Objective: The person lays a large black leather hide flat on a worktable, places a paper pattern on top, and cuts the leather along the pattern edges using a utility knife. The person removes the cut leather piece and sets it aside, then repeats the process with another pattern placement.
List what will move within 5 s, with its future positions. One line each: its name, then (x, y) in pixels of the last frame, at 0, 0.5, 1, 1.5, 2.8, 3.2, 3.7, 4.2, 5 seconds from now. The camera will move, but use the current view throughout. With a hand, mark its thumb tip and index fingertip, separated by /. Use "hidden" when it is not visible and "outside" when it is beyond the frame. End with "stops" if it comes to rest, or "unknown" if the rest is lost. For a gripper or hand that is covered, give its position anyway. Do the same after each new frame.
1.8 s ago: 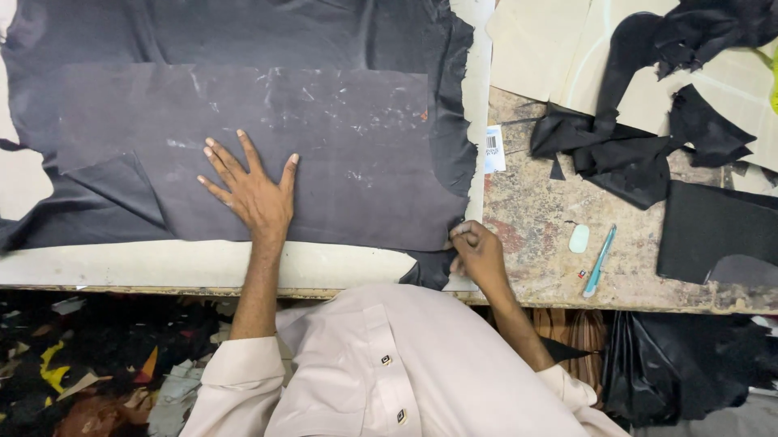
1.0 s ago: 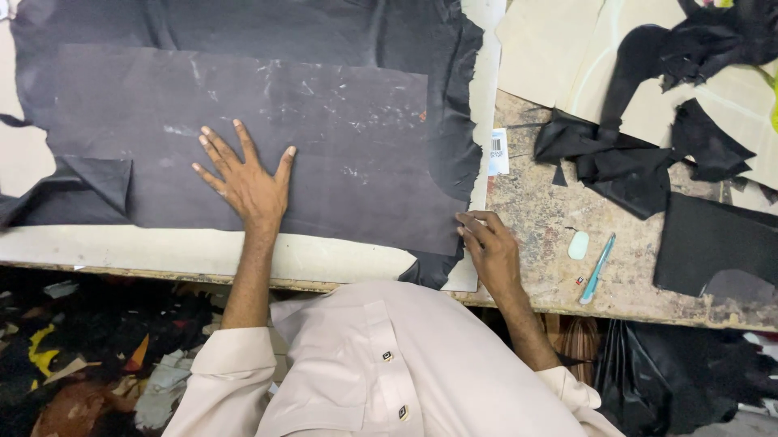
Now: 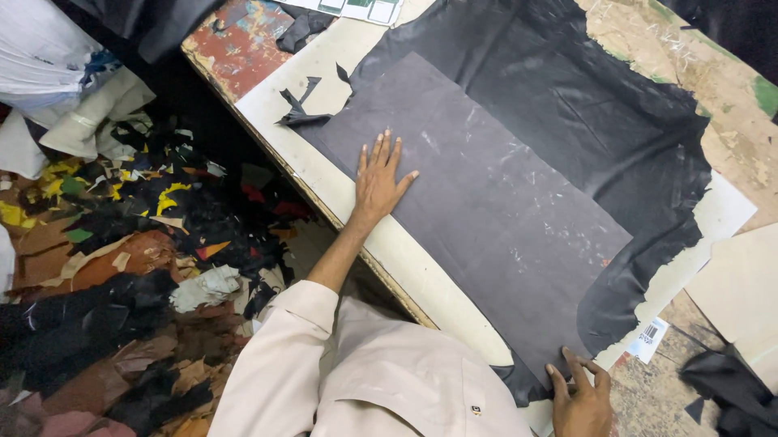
teal utility knife: outside outside outside outside outside (558, 350) (564, 349) (567, 355) (527, 304)
left hand: (416, 174)/(397, 139) (414, 174)/(394, 141) (417, 177)/(398, 144) (421, 178)/(402, 145) (420, 175)/(399, 142) (419, 175)/(400, 143) (416, 173)/(395, 142) (416, 172)/(396, 141) (317, 122)/(307, 109)
right hand: (550, 371)/(565, 350) (552, 367)/(567, 348) (554, 372)/(569, 354) (553, 380)/(570, 361) outside (542, 348)/(564, 333) (546, 347)/(568, 328) (547, 355)/(568, 333) (511, 303)/(528, 288)

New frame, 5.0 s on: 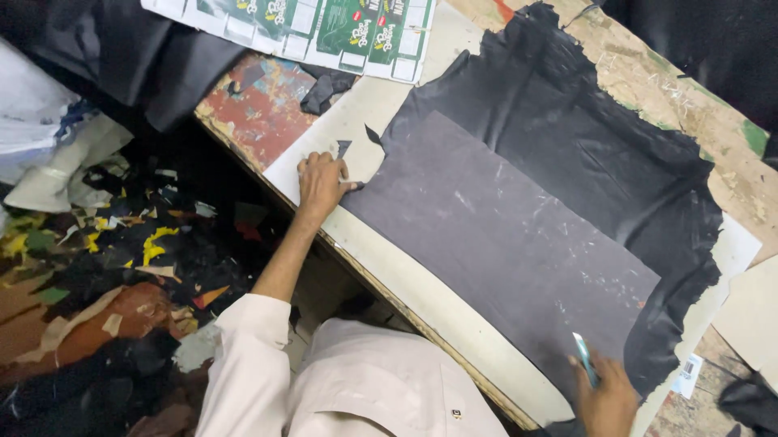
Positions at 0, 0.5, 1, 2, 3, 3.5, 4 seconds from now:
teal utility knife: (586, 361) (397, 190) (397, 189) (426, 206) outside outside outside
grey pattern sheet: (498, 257) (498, 257) (498, 257) (498, 257) (498, 257) (537, 262) (550, 261)
left hand: (354, 185)/(343, 172) (356, 178)/(349, 169) (357, 174)/(354, 158) (379, 167)/(397, 159) (480, 275)/(487, 263) (556, 336)/(557, 308) (555, 336)/(559, 309)
right hand: (569, 359)/(583, 343) (395, 209)/(407, 178) (389, 214)/(402, 181) (420, 223)/(433, 200) outside/(653, 429) outside outside

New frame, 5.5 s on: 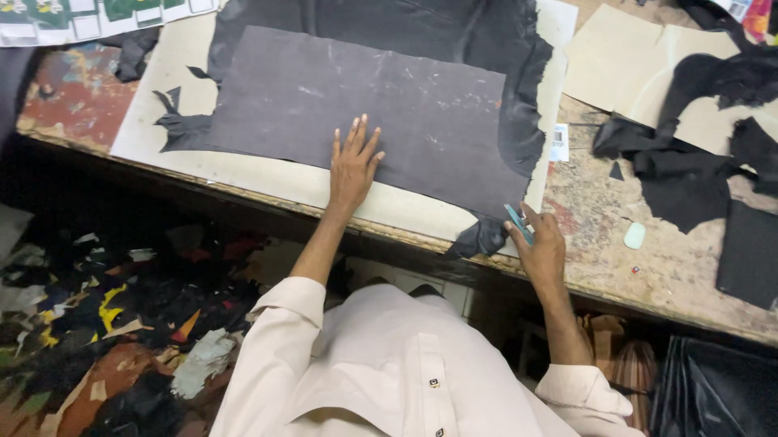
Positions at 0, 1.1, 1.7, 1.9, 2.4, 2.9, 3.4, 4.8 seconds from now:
teal utility knife: (519, 223) (488, 211) (497, 236) (534, 243) (517, 177) (491, 242) (503, 106) (485, 144)
left hand: (385, 155)/(380, 133) (451, 189)/(454, 177) (460, 183)/(466, 171) (491, 193)/(502, 177) (494, 194)/(511, 166) (491, 195)/(510, 163) (465, 122)/(483, 74) (461, 125)/(487, 57)
right hand: (511, 224)/(521, 202) (509, 225)/(491, 205) (511, 254)/(506, 240) (541, 251)/(538, 239) (514, 180)/(522, 168) (484, 250)/(493, 235) (502, 113)/(510, 101) (488, 169)/(490, 144)

